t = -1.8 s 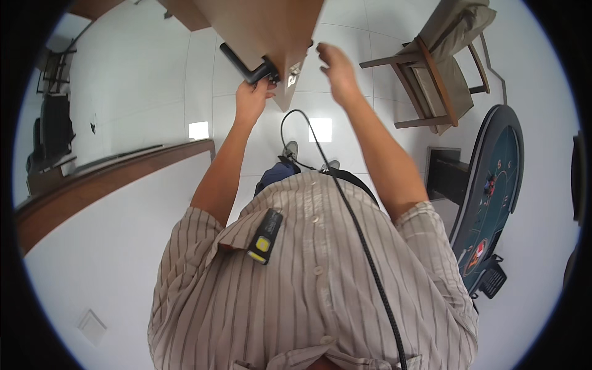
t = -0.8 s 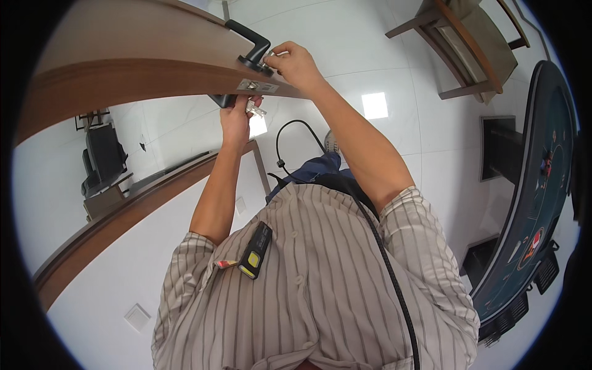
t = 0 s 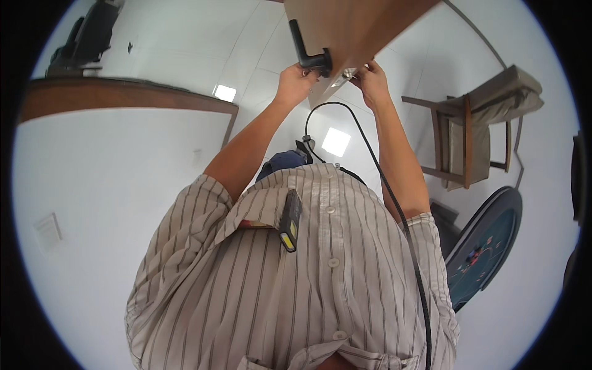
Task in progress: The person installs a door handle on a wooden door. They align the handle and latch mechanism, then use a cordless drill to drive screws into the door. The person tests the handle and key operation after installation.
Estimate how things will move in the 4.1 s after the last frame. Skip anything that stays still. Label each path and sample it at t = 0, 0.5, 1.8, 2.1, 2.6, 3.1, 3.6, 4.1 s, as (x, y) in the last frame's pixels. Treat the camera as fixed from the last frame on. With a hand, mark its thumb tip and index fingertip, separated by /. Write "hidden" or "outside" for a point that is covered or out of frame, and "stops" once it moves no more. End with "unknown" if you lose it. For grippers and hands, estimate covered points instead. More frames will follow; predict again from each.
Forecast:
wooden door with black handles: (352, 32) (377, 23) (376, 6) (370, 7) (362, 9) (357, 12) (368, 11) (361, 14)
left hand: (316, 72)/(316, 72) (322, 71)/(321, 68) (323, 82)/(316, 67) (318, 76)/(314, 63) (313, 74)/(313, 67) (311, 75)/(312, 67) (314, 75)/(313, 69) (305, 73)/(307, 70)
right hand: (354, 61)/(353, 59) (370, 55)/(364, 55) (399, 87)/(392, 76) (391, 85)/(387, 70) (385, 66)/(379, 54) (386, 75)/(376, 57) (393, 66)/(385, 61) (378, 66)/(374, 76)

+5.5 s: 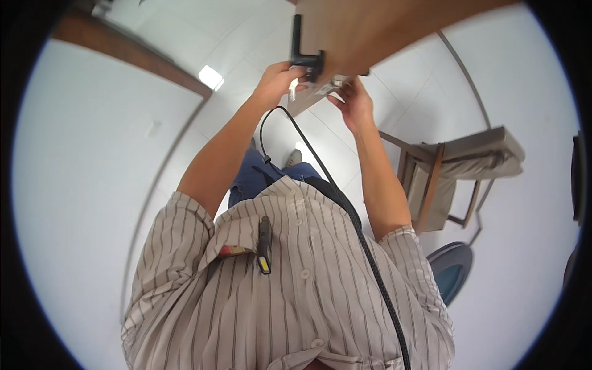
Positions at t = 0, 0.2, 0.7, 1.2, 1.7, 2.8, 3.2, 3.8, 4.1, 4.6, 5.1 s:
wooden door with black handles: (356, 32) (325, 44) (311, 13) (324, 9) (339, 53) (367, 126) stops
bunch of silver keys: (294, 87) (292, 89) (284, 92) (287, 92) (279, 69) hidden hidden hidden hidden hidden hidden
long silver screw: hidden hidden hidden hidden hidden (393, 298) (391, 305) (375, 309) (374, 308) (374, 307) (364, 282)
left hand: (305, 70)/(307, 71) (290, 69)/(296, 71) (280, 72)/(282, 72) (283, 73)/(288, 70) (277, 45)/(284, 44) (219, 206)/(213, 202) (221, 219)/(218, 211) (278, 232)/(269, 222) (289, 234)/(280, 226) (289, 231)/(281, 223) (269, 230)/(260, 227)
right hand: (355, 77)/(341, 75) (340, 78)/(327, 77) (331, 78)/(316, 78) (345, 173)/(337, 170) (301, 259)/(296, 256) (389, 300)/(389, 299) (388, 304)/(387, 302) (371, 311)/(369, 309) (373, 323)/(369, 319) (372, 307)/(370, 307) (376, 311)/(373, 312)

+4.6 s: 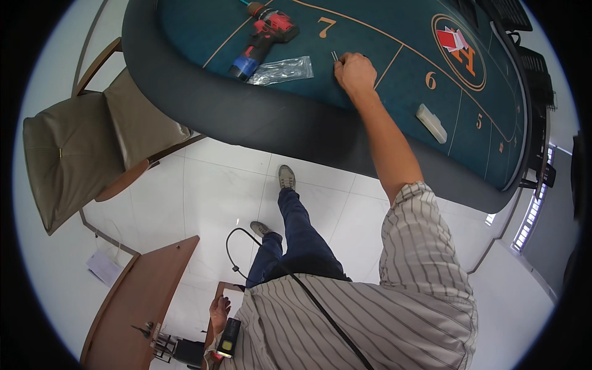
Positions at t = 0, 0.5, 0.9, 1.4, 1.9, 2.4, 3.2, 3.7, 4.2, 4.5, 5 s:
wooden door with black handles: (139, 310) (139, 310) (139, 310) (147, 350) (146, 348) (146, 344) stops
long silver screw: (337, 56) (236, 192) (189, 275) (168, 321) (163, 320) stops
left hand: (221, 297)/(223, 294) (236, 295)/(241, 295) (206, 318)/(207, 315) (163, 327)/(164, 321) (163, 323)/(162, 318) stops
right hand: (338, 62)/(343, 61) (351, 43)/(362, 42) (225, 140)/(221, 135) (168, 319)/(170, 316) (163, 317)/(164, 315) stops

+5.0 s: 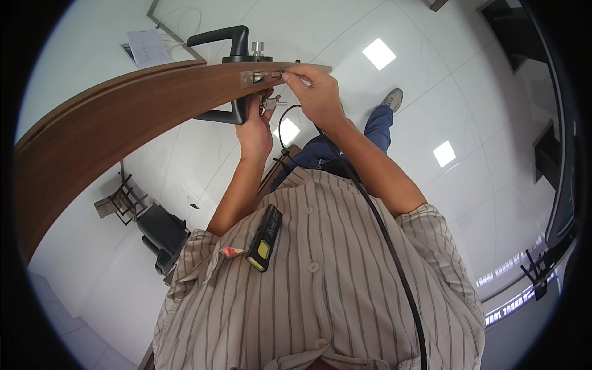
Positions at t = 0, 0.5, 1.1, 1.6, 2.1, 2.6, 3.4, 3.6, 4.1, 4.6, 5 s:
bunch of silver keys: (270, 103) (269, 103) (268, 104) (269, 104) (270, 104) (269, 105) (266, 100) (265, 100) (266, 101) (254, 99) (244, 98)
left hand: (254, 94)/(253, 83) (254, 95)/(257, 87) (254, 95)/(258, 87) (254, 96)/(257, 87) (255, 97)/(257, 86) (257, 97)/(257, 87) (255, 95)/(254, 84) (254, 94)/(255, 85) (253, 95)/(252, 85) (240, 105)/(245, 99) (227, 124)/(229, 121)
right hand: (287, 75)/(288, 72) (287, 70)/(291, 79) (288, 68)/(289, 76) (286, 72)/(290, 83) (290, 77)/(291, 73) (289, 74)/(289, 67) (287, 72)/(292, 76) (286, 66)/(288, 81) (287, 76)/(292, 76) (332, 60)/(330, 81) (474, 107)/(463, 112)

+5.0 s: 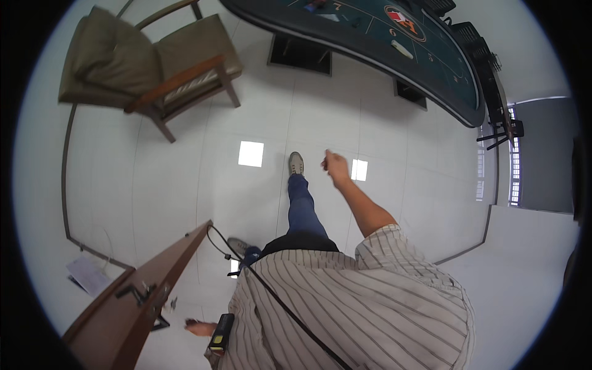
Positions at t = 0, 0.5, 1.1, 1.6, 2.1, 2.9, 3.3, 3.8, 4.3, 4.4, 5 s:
wooden door with black handles: (130, 310) (130, 310) (130, 310) (130, 310) (130, 310) (130, 310) (115, 323) stops
red and black cordless drill: (316, 5) (316, 5) (317, 8) outside (295, 111) (231, 252) (221, 264) stops
left hand: (182, 318)/(183, 314) (248, 246)/(250, 246) (228, 189)/(233, 194) (243, 21)/(234, 32) (231, 97)/(248, 103) (194, 294)/(177, 309) (178, 277)/(164, 300) (174, 273)/(160, 300) (175, 276)/(162, 297) stops
right hand: (325, 149)/(322, 161) (344, 32)/(343, 36) (310, 10)/(317, 18) (317, 0)/outside (311, 141)/(292, 127) (231, 250)/(225, 256) (221, 253)/(218, 267) (220, 254)/(216, 268) (218, 257)/(215, 269) stops

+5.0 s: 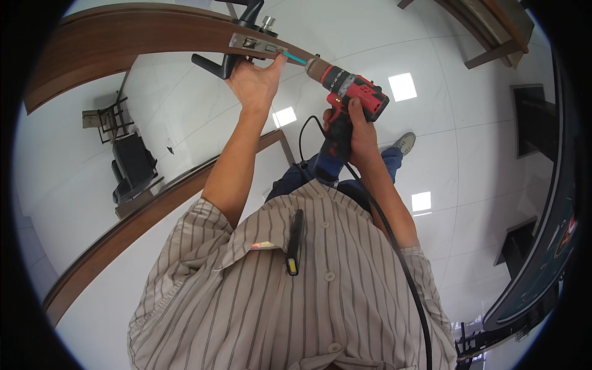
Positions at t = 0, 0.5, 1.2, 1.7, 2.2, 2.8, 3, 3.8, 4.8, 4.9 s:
wooden door with black handles: (176, 28) (178, 27) (176, 27) (209, 16) (208, 8) (210, 11) (210, 11) (206, 8) (202, 2) (202, 2)
bunch of silver keys: hidden hidden (252, 65) (257, 67) (257, 64) (260, 62) (271, 72) (265, 62) (267, 73) (264, 72)
red and black cordless drill: (350, 102) (349, 103) (388, 118) (448, 175) (449, 181) (446, 181) stops
left hand: (285, 56)/(256, 53) (286, 56)/(258, 52) (260, 64)/(256, 57) (258, 62)/(262, 66) (263, 58)/(260, 61) (261, 55)/(269, 58) (255, 54)/(263, 60) (257, 50)/(264, 56) (257, 54)/(270, 51) (260, 56)/(271, 52)
right hand: (355, 97)/(332, 101) (348, 99)/(331, 98) (390, 117)/(377, 111) (454, 169)/(445, 161) (456, 177)/(447, 167) (454, 175)/(444, 165) (454, 176)/(445, 166) (452, 177)/(443, 168) stops

